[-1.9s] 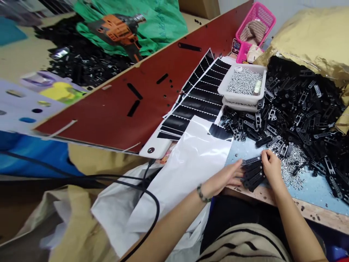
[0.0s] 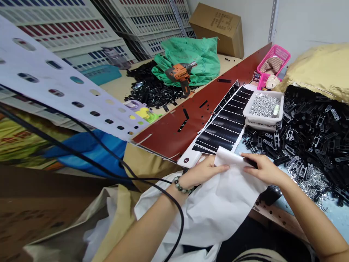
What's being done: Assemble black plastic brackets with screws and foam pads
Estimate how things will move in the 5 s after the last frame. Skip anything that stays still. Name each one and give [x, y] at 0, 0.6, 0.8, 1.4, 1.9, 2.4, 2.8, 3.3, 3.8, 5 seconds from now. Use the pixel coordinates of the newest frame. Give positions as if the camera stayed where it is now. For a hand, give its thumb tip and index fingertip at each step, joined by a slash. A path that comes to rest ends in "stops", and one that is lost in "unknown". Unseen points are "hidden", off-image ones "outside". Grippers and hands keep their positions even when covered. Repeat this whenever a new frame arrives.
white glossy backing sheet: [221, 200] [219, 174] [217, 174] stops
strip of black foam pads: [250, 162] [269, 143] [274, 136] [257, 167] [267, 210] [267, 212] [268, 210] [268, 209] [264, 201] [265, 206]
left hand: [232, 168]/[234, 166] [230, 149]/[232, 142] [229, 134]/[223, 124] [263, 166]/[265, 155] [266, 206]/[272, 206] [265, 206]/[271, 206] [266, 205]/[274, 202] [266, 204]/[275, 202] [268, 201]/[274, 201] [261, 205]/[271, 195]
right hand: [244, 169]/[238, 155] [272, 134]/[264, 139] [277, 133]/[270, 133] [269, 170]/[269, 166] [282, 191]/[282, 191] [281, 191]/[280, 193] [281, 191]/[280, 193] [280, 191]/[279, 193] [276, 199]/[270, 194] [277, 187]/[276, 190]

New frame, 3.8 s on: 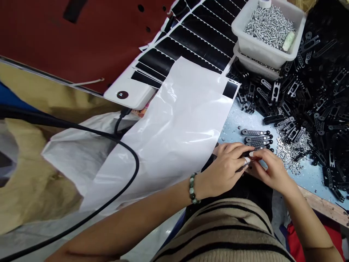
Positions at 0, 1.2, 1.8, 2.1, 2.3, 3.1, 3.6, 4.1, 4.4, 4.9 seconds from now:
strip of black foam pads: [243, 166] [242, 170] [239, 170] [240, 171] [241, 170] [242, 164] [244, 163] [242, 158] hidden hidden
left hand: [247, 165]/[253, 164] [236, 167]/[249, 157] [237, 166]/[248, 159] [238, 166]/[249, 158] [239, 166]/[250, 157] [243, 163]/[252, 152] [244, 162]/[253, 151] [243, 157]/[253, 150] [241, 151]/[256, 143] [242, 157]/[250, 146]
right hand: [257, 164]/[251, 159] [259, 151]/[257, 153] [261, 151]/[260, 152] [259, 151]/[258, 153] [259, 150]/[260, 149] [264, 143]/[261, 145] [263, 141]/[260, 142] [260, 143]/[266, 134] [250, 155]/[243, 153] [262, 139]/[259, 141]

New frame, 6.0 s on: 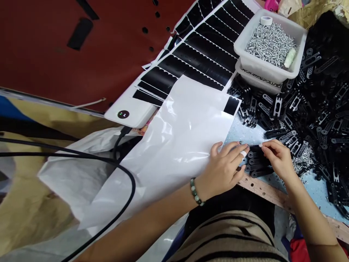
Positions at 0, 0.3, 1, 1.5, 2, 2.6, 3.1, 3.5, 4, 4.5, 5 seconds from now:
bunch of black plastic brackets: [258, 161] [258, 161] [258, 161] [258, 161] [262, 163] [254, 176] [5, 235] hidden hidden hidden hidden
black plastic bracket: hidden hidden hidden hidden hidden hidden hidden [270, 136] [266, 148] [270, 147] [279, 165]
left hand: [243, 164]/[251, 152] [243, 165]/[250, 154] [238, 170]/[246, 154] [214, 151]/[219, 141] [259, 177]/[261, 145] [252, 186]/[251, 155] [37, 234]/[21, 208] unknown
right hand: [264, 148]/[260, 148] [263, 146]/[259, 147] [242, 165]/[235, 164] [219, 130]/[218, 121] [265, 172]/[270, 154] [277, 176]/[274, 159] [252, 177]/[246, 170] [273, 143]/[270, 134] [276, 158]/[268, 148] [313, 158]/[310, 151] [292, 174]/[287, 169]

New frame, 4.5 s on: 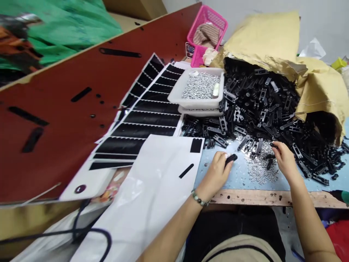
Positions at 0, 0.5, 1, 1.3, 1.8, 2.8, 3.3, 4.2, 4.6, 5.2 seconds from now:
black plastic bracket: [231, 159] [237, 171] [233, 162] [234, 157] [231, 164] [238, 173] [237, 174] [239, 178] [236, 178] [236, 178]
black plastic bracket: hidden hidden hidden hidden hidden hidden hidden [260, 145] [257, 145] [253, 145]
left hand: [232, 162]/[233, 160] [243, 174]/[241, 171] [235, 164]/[235, 162] [235, 160]/[237, 157] [231, 162]/[233, 157] [236, 168]/[241, 167] [235, 168]/[240, 167] [238, 179]/[243, 167] [255, 150]/[258, 144] [254, 149]/[254, 147]
right hand: [271, 149]/[267, 145] [248, 172]/[241, 170] [248, 172]/[247, 170] [249, 168]/[247, 166] [239, 167]/[239, 168] [242, 175]/[240, 173] [241, 176]/[239, 174] [261, 151]/[264, 145] [272, 154]/[268, 147] [265, 148]/[262, 148]

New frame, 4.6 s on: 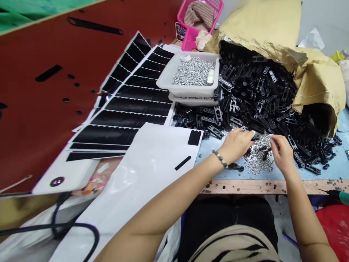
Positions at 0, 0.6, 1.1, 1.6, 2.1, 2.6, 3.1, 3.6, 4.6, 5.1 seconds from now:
black plastic bracket: [253, 136] [250, 136] [251, 137] [243, 136] [231, 146] [233, 149] [228, 148] [233, 157] stops
left hand: [251, 141]/[254, 135] [250, 140]/[250, 139] [254, 142]/[249, 141] [247, 138]/[242, 142] [232, 148]/[232, 148] [234, 151]/[237, 149] [230, 151]/[234, 149] [230, 155]/[236, 154] stops
right hand: [268, 145]/[264, 139] [261, 139]/[258, 139] [255, 137]/[254, 139] [268, 137]/[265, 134] [242, 156]/[243, 158] [244, 156]/[245, 156] [240, 155]/[239, 152] [243, 151]/[247, 146] [249, 155]/[248, 149] [238, 163]/[235, 161]

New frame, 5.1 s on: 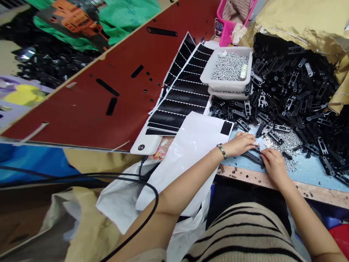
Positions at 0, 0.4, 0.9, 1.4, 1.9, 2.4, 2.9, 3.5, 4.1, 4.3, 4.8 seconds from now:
black plastic bracket: hidden [280, 137] [277, 132] [276, 138] [263, 133] [262, 142] [270, 146] stops
black plastic bracket: hidden hidden hidden hidden hidden hidden [263, 122] [273, 130] [277, 133] [274, 135] [256, 136]
left hand: [256, 146]/[259, 148] [261, 147]/[263, 143] [272, 136]/[272, 136] [274, 147]/[267, 143] [257, 136]/[259, 133] [258, 144]/[260, 146] [261, 131]/[265, 129] [276, 135]/[276, 130] [280, 139]/[278, 136] [277, 138]/[272, 139] [259, 139]/[256, 141]
right hand: [261, 155]/[258, 152] [280, 143]/[280, 136] [290, 154]/[287, 150] [276, 145]/[271, 143] [264, 146]/[266, 146] [265, 148]/[263, 147] [278, 133]/[275, 132] [298, 146]/[293, 143] [287, 134]/[281, 134] [284, 135]/[279, 134] [265, 144]/[265, 146]

